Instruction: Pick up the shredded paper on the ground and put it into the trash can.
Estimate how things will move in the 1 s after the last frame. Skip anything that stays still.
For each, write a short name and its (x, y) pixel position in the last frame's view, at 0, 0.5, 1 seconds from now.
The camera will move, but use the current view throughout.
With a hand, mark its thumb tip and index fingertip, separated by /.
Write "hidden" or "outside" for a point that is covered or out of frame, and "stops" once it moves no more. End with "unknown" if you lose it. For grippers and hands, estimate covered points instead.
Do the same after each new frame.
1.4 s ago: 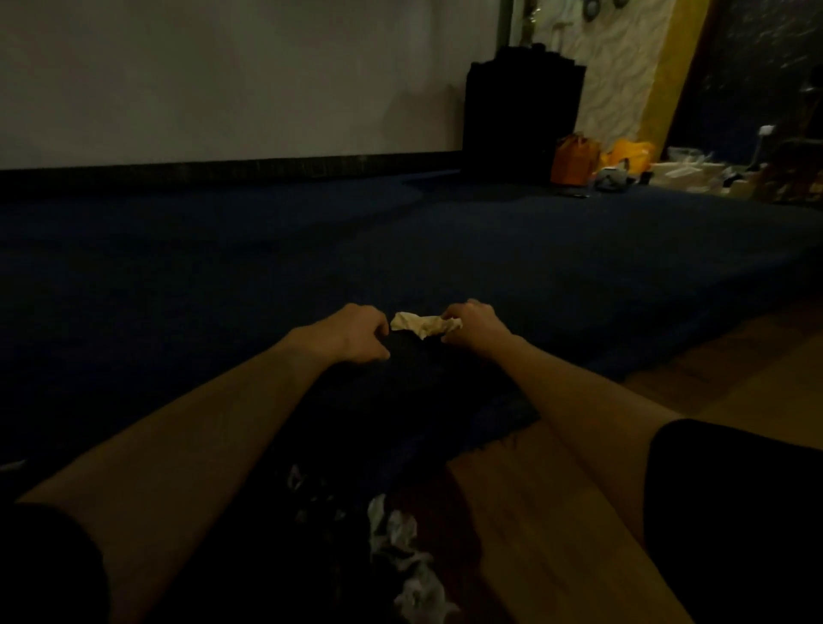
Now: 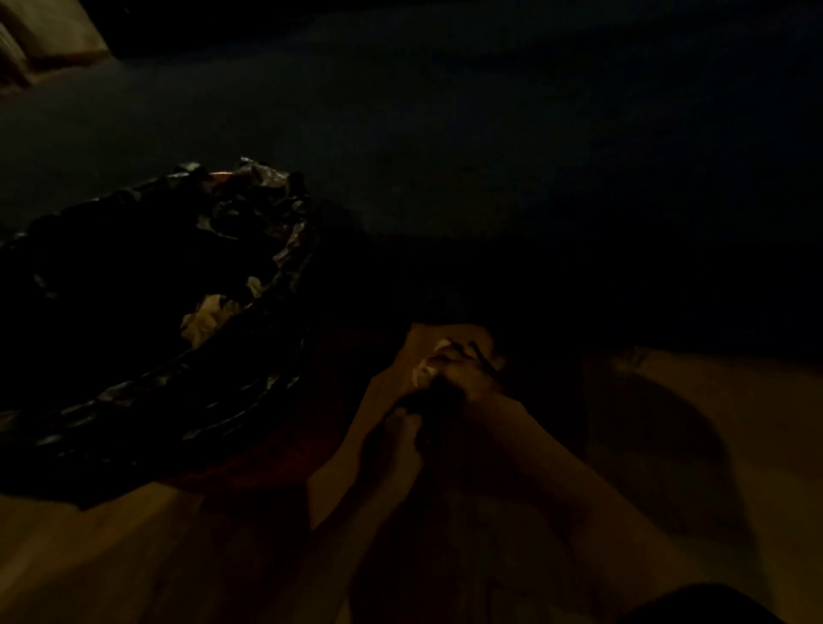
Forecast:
bunch of white paper shreds: hidden (433, 316) (168, 237)
left hand: (408, 426)/(414, 406) (403, 388)/(411, 396) (116, 271)/(129, 245)

